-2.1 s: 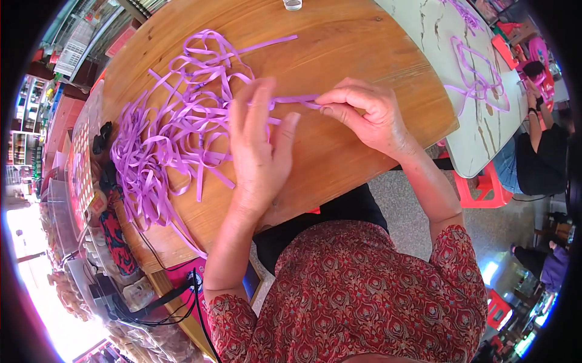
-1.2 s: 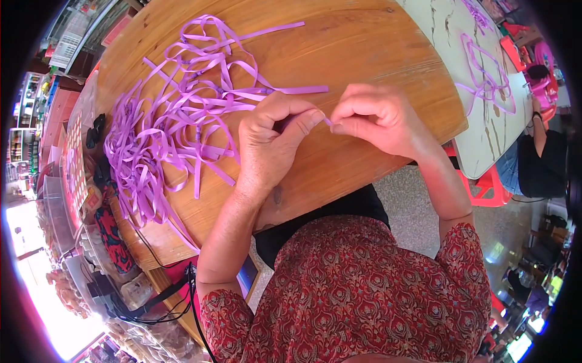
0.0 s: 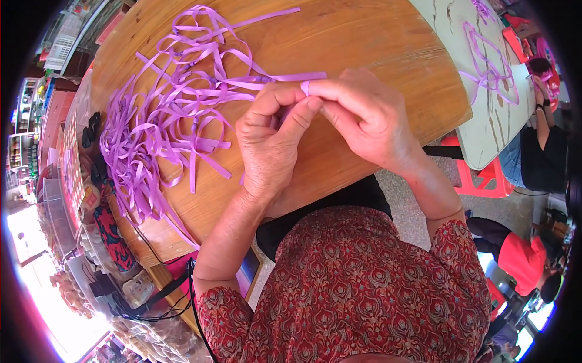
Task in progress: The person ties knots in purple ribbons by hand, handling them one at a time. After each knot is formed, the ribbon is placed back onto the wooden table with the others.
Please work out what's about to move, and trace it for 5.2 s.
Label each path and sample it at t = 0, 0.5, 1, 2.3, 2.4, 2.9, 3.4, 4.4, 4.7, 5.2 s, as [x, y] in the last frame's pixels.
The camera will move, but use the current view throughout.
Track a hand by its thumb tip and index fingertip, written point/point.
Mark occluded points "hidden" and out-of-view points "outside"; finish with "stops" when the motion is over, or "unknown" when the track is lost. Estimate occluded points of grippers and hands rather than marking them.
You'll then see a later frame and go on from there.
purple ribbon: [306, 88] [304, 99] [314, 112] [306, 103] [308, 104] [309, 104] [316, 101] [329, 112] [320, 112] [326, 112]
left hand: [311, 104]/[309, 95] [300, 105]/[302, 100] [309, 109]/[310, 109] [294, 106]/[294, 94] [296, 108]/[296, 96] [301, 112]/[301, 100] [306, 114]/[301, 106] [307, 118]/[304, 114] [302, 118]/[299, 114] [312, 114]/[311, 116]
right hand: [324, 104]/[310, 84] [323, 107]/[307, 89] [332, 109]/[313, 89] [323, 104]/[316, 92] [322, 108]/[316, 95] [325, 108]/[323, 99] [336, 100]/[337, 97] [356, 107]/[358, 99] [353, 116]/[349, 74] [342, 115]/[341, 102]

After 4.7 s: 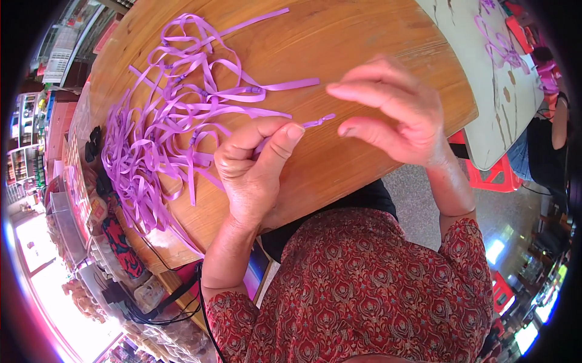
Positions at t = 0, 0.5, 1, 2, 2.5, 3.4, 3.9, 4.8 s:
purple ribbon: [312, 123] [318, 124] [228, 258] [295, 115] hidden hidden hidden hidden
left hand: [293, 132]/[290, 128] [303, 128]/[302, 130] [150, 278]/[205, 212] [246, 97]/[233, 76] [203, 112]/[190, 97] [292, 97]/[293, 91] [294, 97]/[295, 98] [300, 94]/[300, 91]
right hand: [346, 127]/[339, 84] [336, 125]/[333, 113] [257, 180]/[230, 158] [323, 100]/[298, 84] [360, 81]/[348, 72] [355, 44]/[345, 17] outside outside

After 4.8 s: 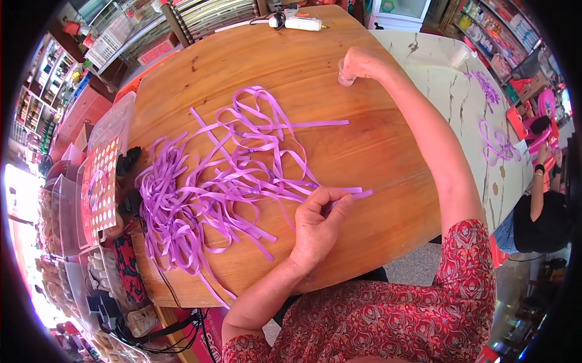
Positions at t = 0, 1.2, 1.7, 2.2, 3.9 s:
purple ribbon: [356, 194] [347, 184] [339, 186] [353, 188] [352, 196]
left hand: [349, 199]/[349, 196] [336, 189]/[338, 188] [331, 186]/[333, 183] [345, 195]/[343, 192] [346, 202]/[348, 196]
right hand: [347, 72]/[354, 71] [350, 64]/[352, 61] [350, 195]/[340, 175] [376, 184]/[372, 179] [355, 209]/[350, 192]

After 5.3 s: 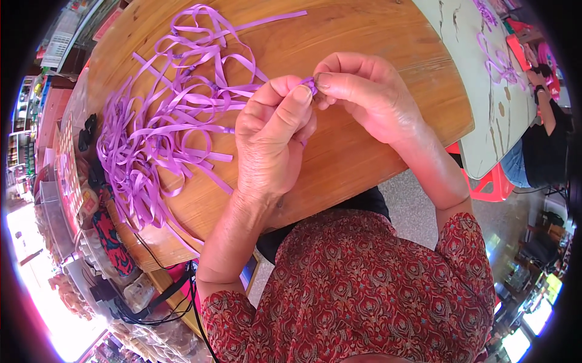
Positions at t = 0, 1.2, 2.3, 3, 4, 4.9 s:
purple ribbon: [309, 85] [323, 87] [324, 99] [333, 96] [377, 69] [355, 104]
left hand: [299, 92]/[303, 87] [317, 104]/[314, 86] [309, 103]/[309, 100] [308, 106]/[305, 103] [295, 113]/[292, 96] [203, 157]/[200, 158]
right hand: [325, 80]/[317, 84] [337, 86]/[334, 80] [340, 101]/[341, 90] [348, 108]/[343, 79] [501, 45]/[503, 40] [419, 95]/[428, 87]

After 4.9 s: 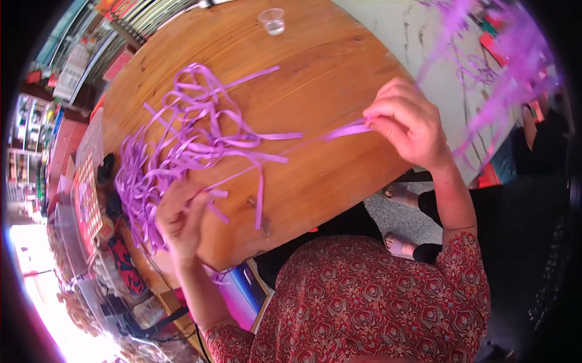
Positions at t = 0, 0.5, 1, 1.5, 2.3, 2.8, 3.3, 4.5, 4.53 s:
purple ribbon: [305, 145] [281, 156] [254, 177] [387, 192] [300, 132] [256, 106] [264, 100] [271, 161] [274, 162]
pile of purple ribbons: [173, 152] [173, 152] [173, 152] [228, 134] [181, 160] [164, 187] [153, 189] stops
left hand: [202, 195]/[199, 195] [127, 236]/[128, 230] [130, 233]/[126, 221] [284, 114]/[261, 79] [133, 167]/[129, 162] [116, 201]/[96, 201] [151, 192]/[114, 158] [257, 167]/[271, 158] [259, 168]/[274, 158]
right hand: [368, 125]/[371, 116] [439, 97]/[438, 92] [453, 90]/[451, 86] [459, 118]/[446, 101] [220, 115]/[221, 108] [139, 167]/[128, 157] [274, 91]/[276, 89] [281, 185]/[251, 156] [282, 186]/[253, 158]

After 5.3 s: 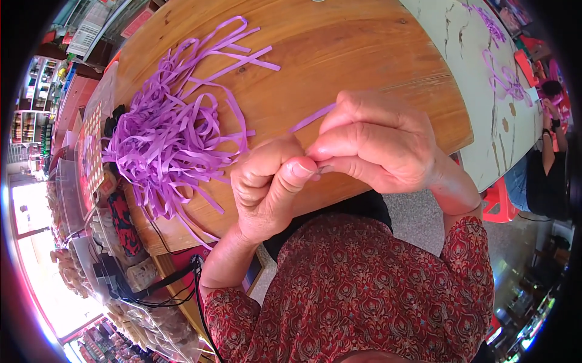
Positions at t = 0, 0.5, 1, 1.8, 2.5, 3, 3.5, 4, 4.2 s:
purple ribbon: [314, 118] [308, 147] [316, 112] [293, 116] [291, 116] [297, 117] [306, 139] [312, 128] [315, 125]
left hand: [309, 164]/[312, 170] [305, 158]/[302, 153] [303, 145]/[303, 133] [337, 152]/[321, 134] [317, 156]/[310, 141] [296, 157]/[301, 148] [278, 140]/[287, 132] [288, 144]/[288, 134] [297, 145]/[297, 135]
right hand: [320, 170]/[321, 148] [324, 147]/[307, 126] [353, 91]/[326, 72] [333, 118]/[318, 80] [325, 136]/[308, 114] [317, 164]/[302, 127] [324, 142]/[316, 103] [313, 156]/[311, 135] [316, 154]/[313, 133]

